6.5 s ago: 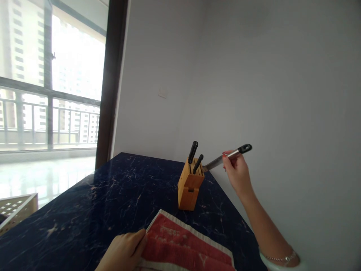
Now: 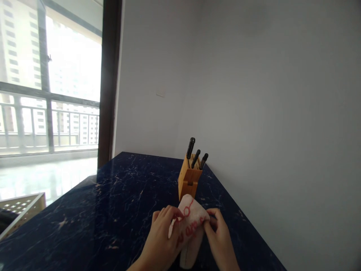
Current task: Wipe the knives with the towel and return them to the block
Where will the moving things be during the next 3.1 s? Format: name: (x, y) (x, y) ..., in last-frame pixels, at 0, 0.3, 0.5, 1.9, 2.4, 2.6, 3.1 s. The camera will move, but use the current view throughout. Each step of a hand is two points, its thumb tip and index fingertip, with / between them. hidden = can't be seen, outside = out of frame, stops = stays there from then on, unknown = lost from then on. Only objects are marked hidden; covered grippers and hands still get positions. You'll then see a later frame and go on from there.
red and white printed towel: (191, 226) (181, 234) (193, 237) (202, 243) (193, 215) stops
left hand: (178, 220)/(183, 220) (170, 217)/(176, 217) (178, 250)/(183, 240) (192, 262)/(194, 255) (183, 213)/(187, 205) (184, 192)/(176, 176) (191, 188)/(182, 175)
right hand: (204, 219)/(203, 217) (200, 224)/(199, 223) (208, 235)/(208, 231) (223, 253)/(212, 243) (209, 225)/(203, 216) (209, 224)/(204, 218) (212, 222)/(206, 215)

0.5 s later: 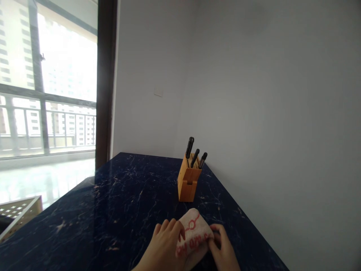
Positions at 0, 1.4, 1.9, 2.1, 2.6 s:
red and white printed towel: (193, 236) (202, 241) (193, 213) stops
left hand: (179, 248)/(183, 239) (193, 260)/(194, 253) (183, 212)/(187, 204) (184, 192)/(175, 176) (191, 187)/(181, 174)
right hand: (209, 233)/(208, 229) (223, 250)/(212, 241) (209, 223)/(203, 215) (209, 222)/(203, 216) (212, 220)/(206, 213)

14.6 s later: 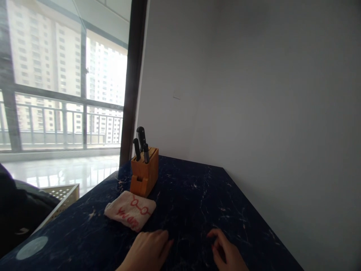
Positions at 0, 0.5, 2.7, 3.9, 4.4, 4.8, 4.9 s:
left hand: (168, 238)/(165, 249) (132, 231)/(142, 213) (169, 260)/(162, 262) (170, 257)/(162, 261) (172, 257)/(162, 261) (142, 195)/(135, 195) (138, 193)/(133, 191)
right hand: (212, 249)/(206, 240) (208, 256)/(201, 241) unknown

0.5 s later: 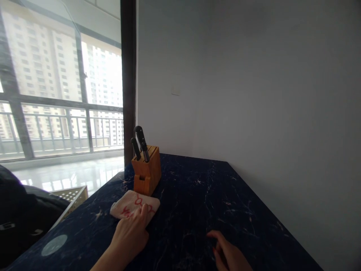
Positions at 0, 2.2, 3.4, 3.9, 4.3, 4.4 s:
left hand: (136, 229)/(146, 211) (175, 255)/(168, 257) (176, 252)/(169, 255) (177, 252)/(168, 256) (144, 193)/(138, 194) (141, 192)/(136, 190)

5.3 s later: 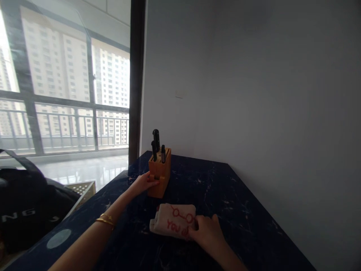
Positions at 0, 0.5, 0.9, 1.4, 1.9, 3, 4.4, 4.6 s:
red and white printed towel: (174, 221) (195, 223) (209, 215) (214, 211) (210, 210) (210, 210) (206, 211) (216, 214)
wooden knife block: (160, 173) (198, 183) (212, 179) (213, 177) (210, 178) stops
slim knife with steel and black handle: (163, 155) (208, 162) (225, 164) (227, 162) stops
black-handled cleaver: (157, 142) (195, 151) (211, 152) (212, 150) (212, 151) (196, 114) (170, 213) (171, 213)
left hand: (160, 183)/(157, 176) (198, 192)/(191, 179) (212, 192)/(204, 179) (213, 189)/(201, 175) (195, 219)/(196, 227) (182, 212)/(181, 237) (162, 209)/(169, 224) (162, 214)/(169, 227)
right hand: (192, 224)/(195, 231) (214, 226)/(217, 233) (223, 218)/(226, 225) (225, 212)/(227, 218) (229, 162)/(232, 154) (193, 68)/(200, 70) (213, 217)/(207, 210) (227, 214)/(218, 207)

